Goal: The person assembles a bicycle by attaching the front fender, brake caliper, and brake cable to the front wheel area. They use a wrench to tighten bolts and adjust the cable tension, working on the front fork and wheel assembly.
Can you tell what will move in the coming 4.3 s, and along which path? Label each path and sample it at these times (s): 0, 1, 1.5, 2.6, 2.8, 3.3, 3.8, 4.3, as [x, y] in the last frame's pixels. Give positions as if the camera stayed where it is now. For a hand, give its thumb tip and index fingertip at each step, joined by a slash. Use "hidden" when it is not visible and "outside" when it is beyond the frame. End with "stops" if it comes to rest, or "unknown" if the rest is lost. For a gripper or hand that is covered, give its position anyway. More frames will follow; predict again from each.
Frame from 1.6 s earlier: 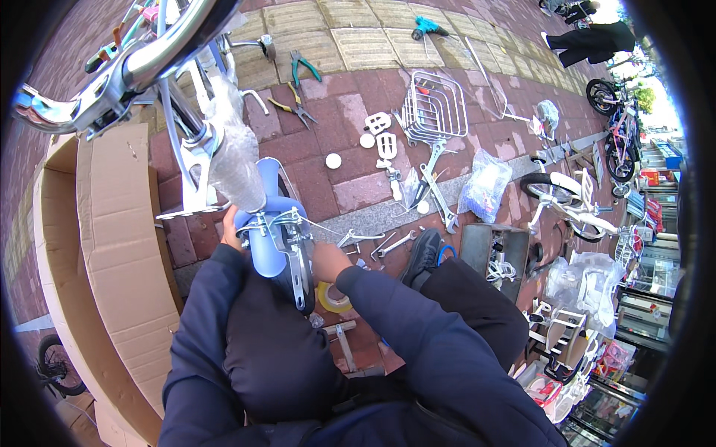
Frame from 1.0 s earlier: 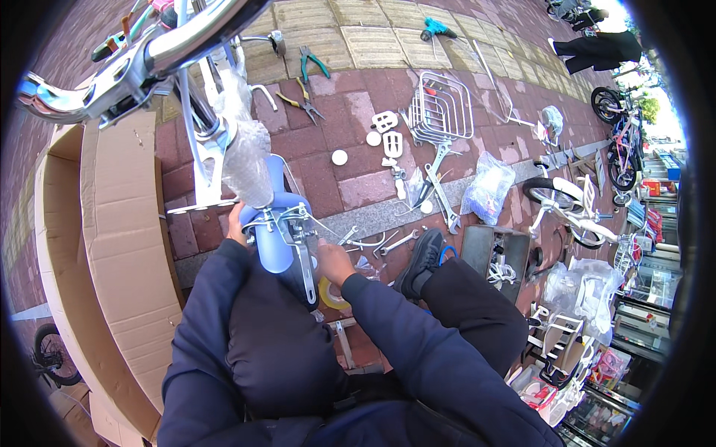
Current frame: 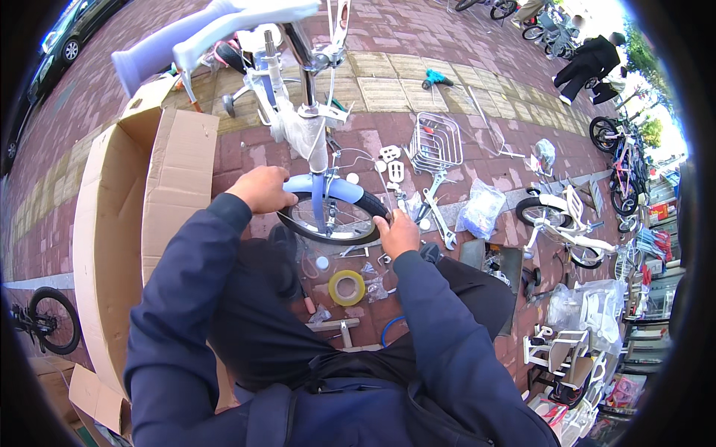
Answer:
white and lavender children's bicycle: [304, 132] [303, 149] [303, 146] [285, 152] [285, 158] [293, 156] [322, 155] [347, 164]
small silver wrench: [390, 215] [341, 235] [346, 254] [329, 265] [335, 263] [352, 259] [377, 253] [375, 234]
left hand: [289, 197]/[282, 184] [322, 207]/[312, 185] [324, 204]/[305, 183] [332, 216]/[330, 213] [333, 221]/[332, 218] [345, 226]/[343, 229] [364, 234]/[358, 237] [380, 240]/[378, 236]
right hand: [377, 218]/[389, 218] [347, 245]/[350, 246] [350, 259]/[357, 261] [336, 267]/[336, 265] [332, 269]/[334, 269] [337, 279]/[336, 276] [386, 258]/[388, 251] [375, 229]/[376, 230]

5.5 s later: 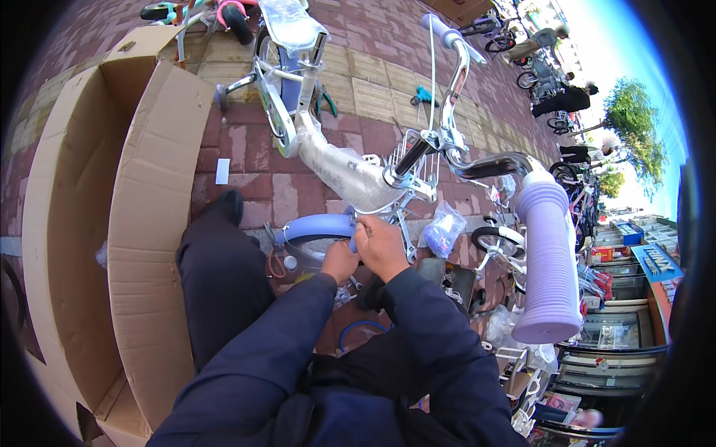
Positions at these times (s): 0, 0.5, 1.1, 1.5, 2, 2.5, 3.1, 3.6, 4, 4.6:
right hand: [357, 227]/[355, 218] [340, 255]/[340, 239] [340, 259]/[339, 241] [352, 230]/[349, 223] [351, 227]/[347, 220] [346, 249]/[346, 234] [342, 261]/[343, 243] [341, 256]/[342, 237] [353, 227]/[351, 226] [353, 229]/[352, 231]

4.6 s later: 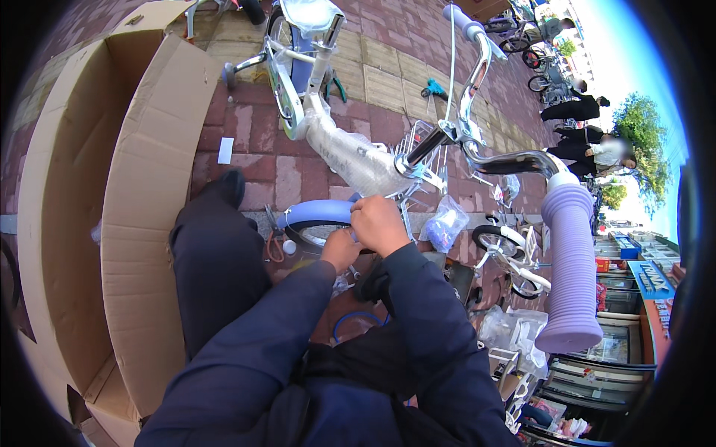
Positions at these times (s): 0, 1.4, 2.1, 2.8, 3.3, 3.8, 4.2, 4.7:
small silver wrench: [356, 207] [356, 219] [357, 222] [357, 222] [357, 217] [357, 212] [352, 223] [356, 225]
right hand: [356, 218]/[355, 219] [343, 239]/[345, 228] [345, 244]/[346, 233] [342, 247]/[345, 231] [353, 213]/[357, 216] [351, 230]/[351, 229] [356, 227]/[354, 226] [343, 245]/[341, 231]

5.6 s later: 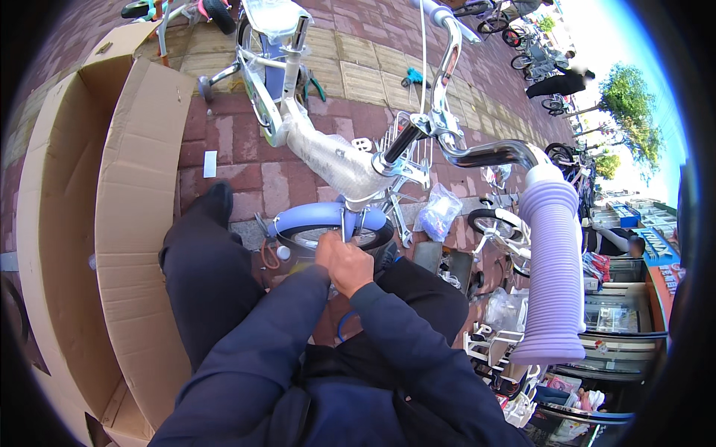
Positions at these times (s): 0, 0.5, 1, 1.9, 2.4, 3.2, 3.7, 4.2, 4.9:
white and lavender children's bicycle: [333, 162] [336, 162] [337, 162] [300, 152] [311, 166] [331, 173] [325, 156] [333, 159] [338, 159]
small silver wrench: [342, 227] [346, 212] [344, 217] [357, 194] [368, 194] [348, 271] [349, 246] [351, 220] [345, 201]
left hand: [356, 240]/[349, 244] [354, 237]/[349, 237] [354, 241]/[347, 242] [327, 236]/[319, 239] [335, 237]/[327, 239] [342, 238]/[330, 243] [349, 238]/[340, 235] [352, 241]/[345, 240] [357, 240]/[352, 237]
right hand: [333, 247]/[333, 236] [347, 222]/[348, 213] [334, 244]/[342, 221] [363, 195]/[370, 199] [379, 194]/[386, 198] [352, 266]/[340, 263] [343, 339]/[342, 338] [356, 224]/[351, 220] [346, 207]/[348, 205]

